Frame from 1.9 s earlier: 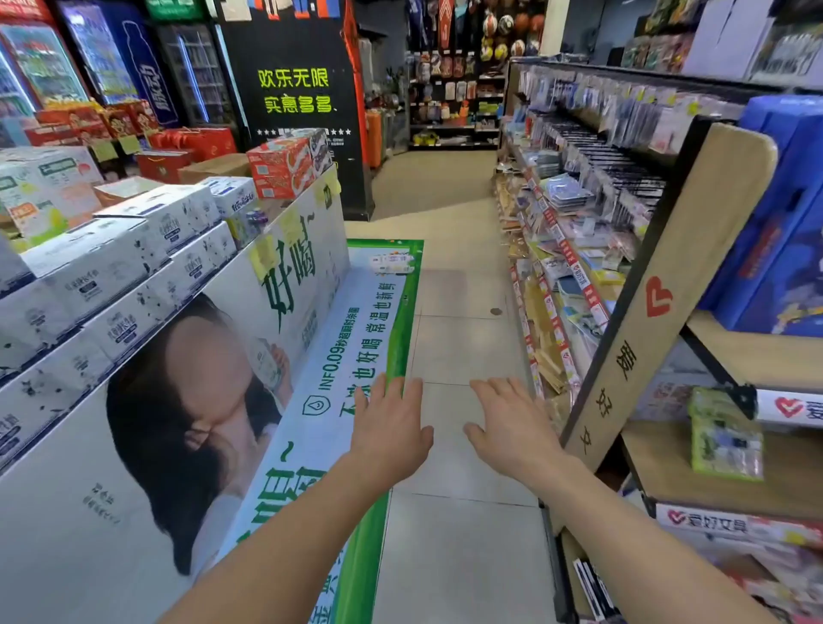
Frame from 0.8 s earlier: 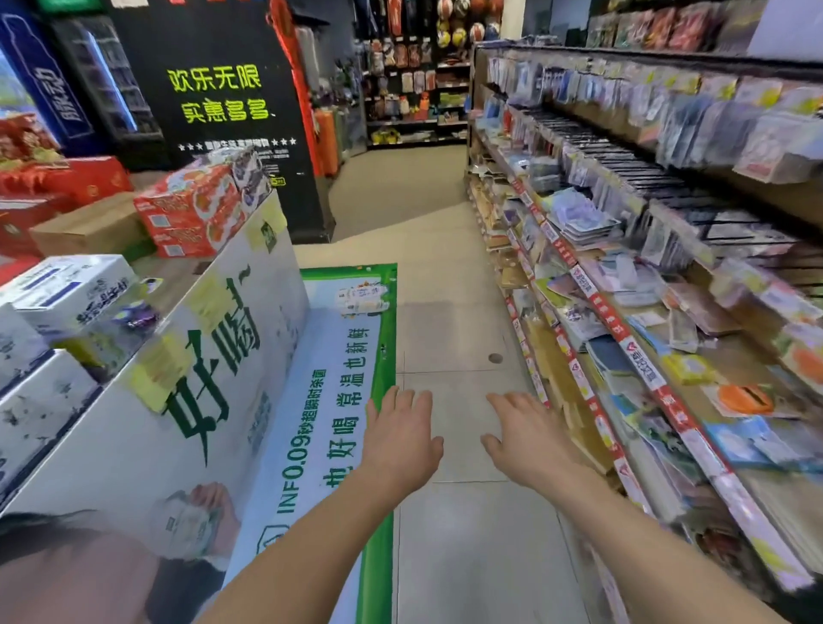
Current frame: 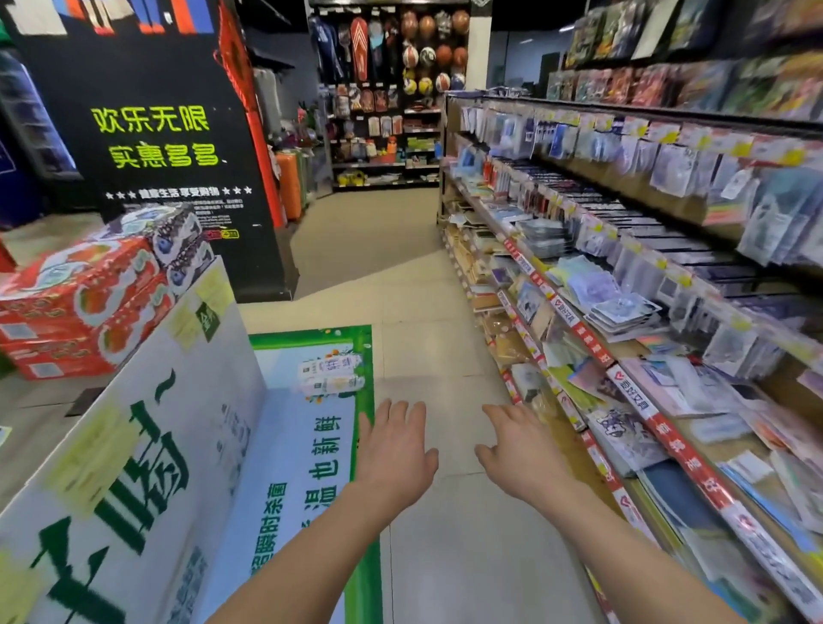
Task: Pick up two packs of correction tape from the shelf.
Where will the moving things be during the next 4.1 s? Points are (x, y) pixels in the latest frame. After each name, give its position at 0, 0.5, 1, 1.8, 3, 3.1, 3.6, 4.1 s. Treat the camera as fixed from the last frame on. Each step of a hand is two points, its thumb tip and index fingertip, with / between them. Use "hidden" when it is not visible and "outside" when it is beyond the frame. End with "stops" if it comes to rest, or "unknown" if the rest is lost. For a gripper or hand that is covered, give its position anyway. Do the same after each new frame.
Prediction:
left hand: (435, 443)/(420, 400) (438, 323)/(430, 302) (445, 263)/(439, 248) (431, 217)/(430, 208) (499, 204)/(506, 197) (503, 205)/(512, 199) (514, 212)/(521, 210) (529, 222)/(533, 219)
right hand: (478, 443)/(485, 404) (462, 322)/(469, 305) (459, 266)/(465, 256) (444, 218)/(451, 213) (509, 209)/(520, 206) (511, 210)/(524, 208) (525, 212)/(537, 216) (537, 215)/(555, 228)

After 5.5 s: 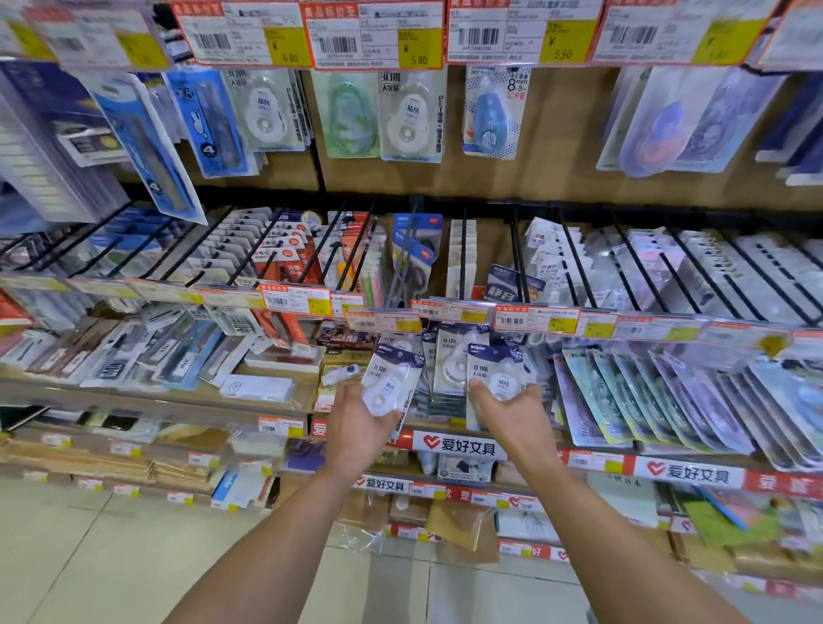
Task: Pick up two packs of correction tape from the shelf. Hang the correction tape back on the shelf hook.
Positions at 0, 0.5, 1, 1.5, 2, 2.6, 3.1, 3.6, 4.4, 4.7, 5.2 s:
white correction tape pack with navy header: (498, 382) (498, 440) (471, 426) (373, 348) (342, 278) (278, 186) (228, 145) (214, 149) (207, 145) (204, 141) (221, 139)
white correction tape pack with navy header: (390, 386) (399, 431) (353, 415) (264, 348) (247, 311) (231, 310) (216, 312) (210, 307) (208, 305) (215, 301) (225, 288)
left hand: (398, 410)/(370, 394) (413, 468)/(370, 434) (369, 461)/(317, 424) (247, 401)/(189, 360) (230, 360)/(181, 326) (226, 352)/(169, 325) (212, 356)/(152, 327) (207, 349)/(147, 323) (204, 346)/(144, 323) (214, 345)/(157, 324) (232, 331)/(167, 304)
right hand: (476, 378)/(524, 395) (478, 457)/(518, 446) (440, 414)/(478, 425) (330, 308)/(341, 328) (287, 217)/(303, 231) (226, 121)/(234, 125) (132, 55)/(182, 74) (150, 79)/(149, 63) (128, 49)/(158, 44) (133, 53)/(144, 42) (173, 60)/(183, 57)

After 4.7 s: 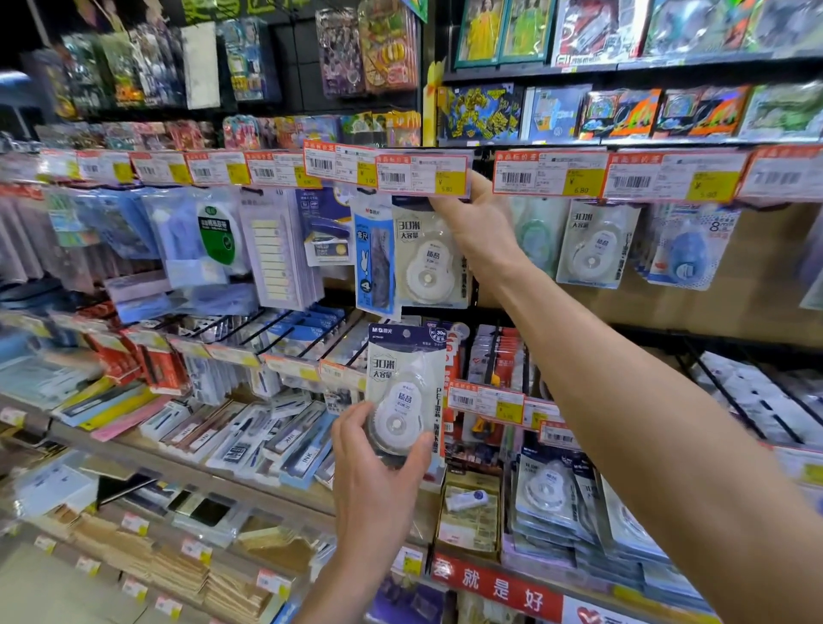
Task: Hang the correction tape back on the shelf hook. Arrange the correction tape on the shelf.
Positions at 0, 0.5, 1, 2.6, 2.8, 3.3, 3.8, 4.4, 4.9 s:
white correction tape pack with navy header: (431, 253) (437, 253) (446, 237) hidden hidden hidden hidden hidden hidden
white correction tape pack with navy header: (404, 391) (417, 376) (429, 348) hidden hidden hidden (452, 237) stops
white correction tape pack with navy header: (628, 517) (628, 517) (628, 517) (628, 517) (628, 517) (628, 517) (628, 517) (628, 517) (627, 498)
left hand: (432, 432)/(380, 402) (443, 421)/(391, 384) (454, 395)/(398, 355) unknown
right hand: (428, 188)/(431, 182) (437, 195)/(446, 194) (454, 191)/(470, 196) unknown

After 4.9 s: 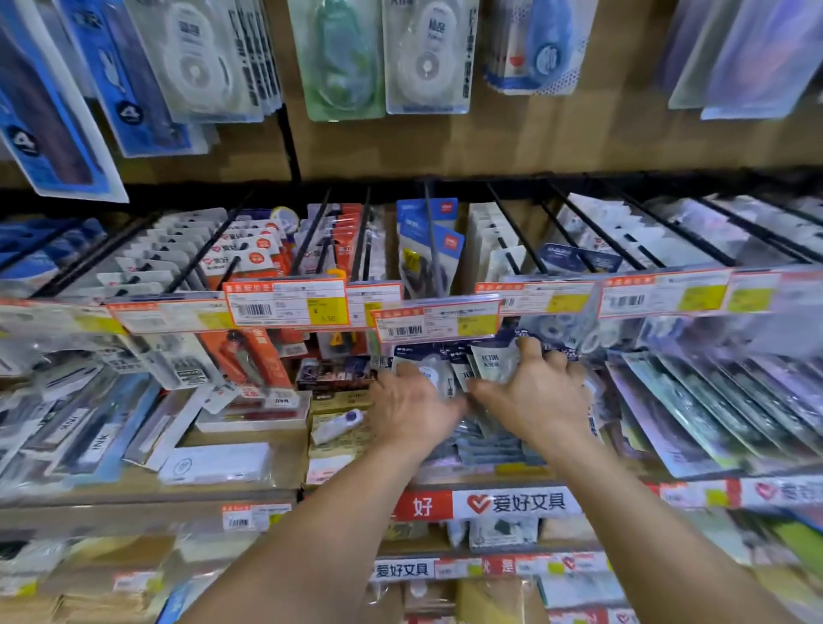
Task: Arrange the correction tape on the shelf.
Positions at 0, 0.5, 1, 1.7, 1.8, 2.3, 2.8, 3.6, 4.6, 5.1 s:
white correction tape pack with navy header: (504, 376) (506, 375) (510, 405) (495, 438) (480, 458) (333, 462) (261, 223) outside outside (99, 18)
white correction tape pack with navy header: (428, 378) (422, 380) (391, 419) (366, 456) (354, 487) (256, 526) (161, 402) (139, 310) (152, 324) (139, 333)
left hand: (475, 390)/(405, 372) (449, 401)/(402, 373) (412, 454)/(356, 395) (383, 496)/(328, 425) (372, 530)/(308, 449) outside/(179, 488) (194, 473)/outside (179, 363)/outside (179, 368)/outside (172, 380)/outside
right hand: (468, 381)/(521, 351) (474, 382)/(531, 338) (467, 441)/(555, 361) (464, 406)/(537, 390) (451, 413)/(510, 416) (320, 409)/(363, 409) (243, 144)/(250, 131) outside outside outside

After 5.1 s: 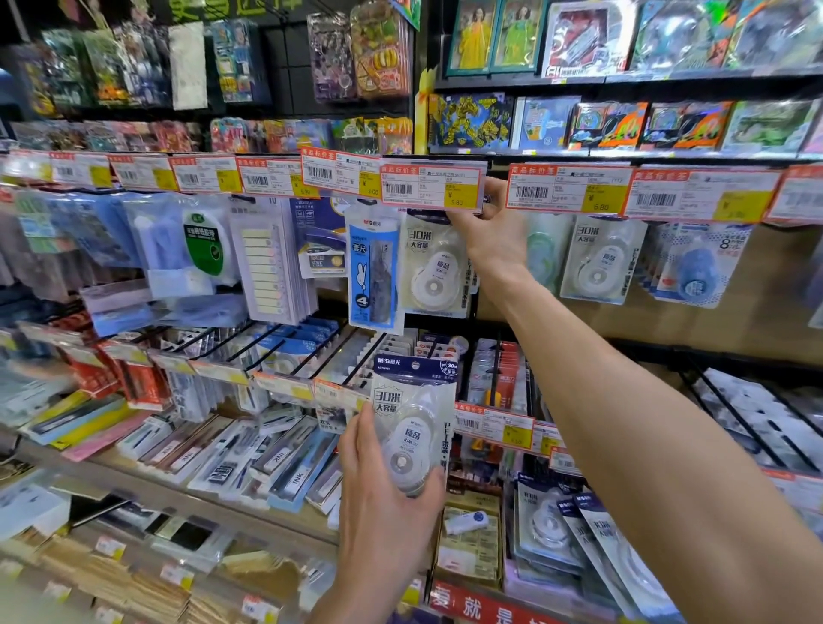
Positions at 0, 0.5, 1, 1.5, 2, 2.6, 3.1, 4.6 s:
white correction tape pack with navy header: (436, 264) (448, 250) (457, 255) hidden hidden hidden hidden hidden
white correction tape pack with navy header: (411, 426) (435, 402) (458, 383) (460, 282) (436, 265) (438, 260) (446, 246) (439, 248)
white correction tape pack with navy header: (630, 560) (630, 560) (630, 560) (630, 560) (630, 560) (630, 560) (630, 560) (622, 533)
left hand: (442, 464)/(364, 393) (469, 440)/(391, 372) (498, 423)/(422, 354) (481, 438)/(446, 384) (470, 440)/(445, 381) (470, 441)/(447, 387) (466, 444)/(445, 388) (618, 584)/(621, 586)
right hand: (438, 201)/(458, 189) (461, 198)/(482, 218) (466, 342)/(470, 344) (464, 233)/(466, 231) (436, 211)/(440, 205) (453, 203)/(447, 201) (469, 202)/(486, 193) (602, 542)/(650, 518)

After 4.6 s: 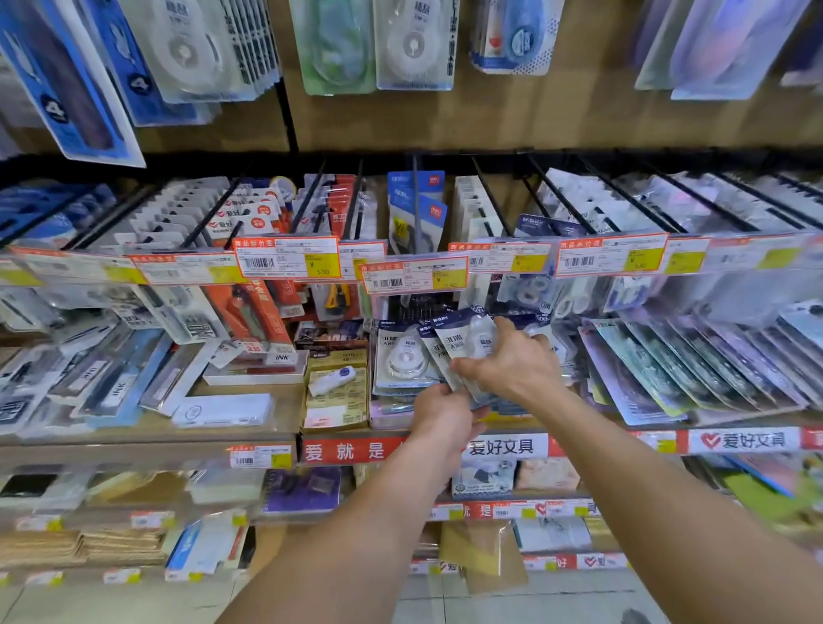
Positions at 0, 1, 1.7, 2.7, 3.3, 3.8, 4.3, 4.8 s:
white correction tape pack with navy header: (473, 347) (448, 402) (354, 332) outside outside (148, 2) outside outside
white correction tape pack with navy header: (444, 358) (374, 406) (235, 374) (129, 301) (130, 282) (125, 267) (126, 195) (183, 145)
left hand: (465, 390)/(466, 390) (351, 447)/(362, 440) (226, 451)/(230, 432) (136, 381)/(135, 358) (140, 364)/(136, 338) (137, 352)/(138, 327) (133, 291)/(136, 259) (159, 231)/(166, 198)
right hand: (450, 359)/(497, 327) (427, 395)/(441, 382) (345, 276)/(346, 258) outside outside outside outside (167, 61)/(169, 42)

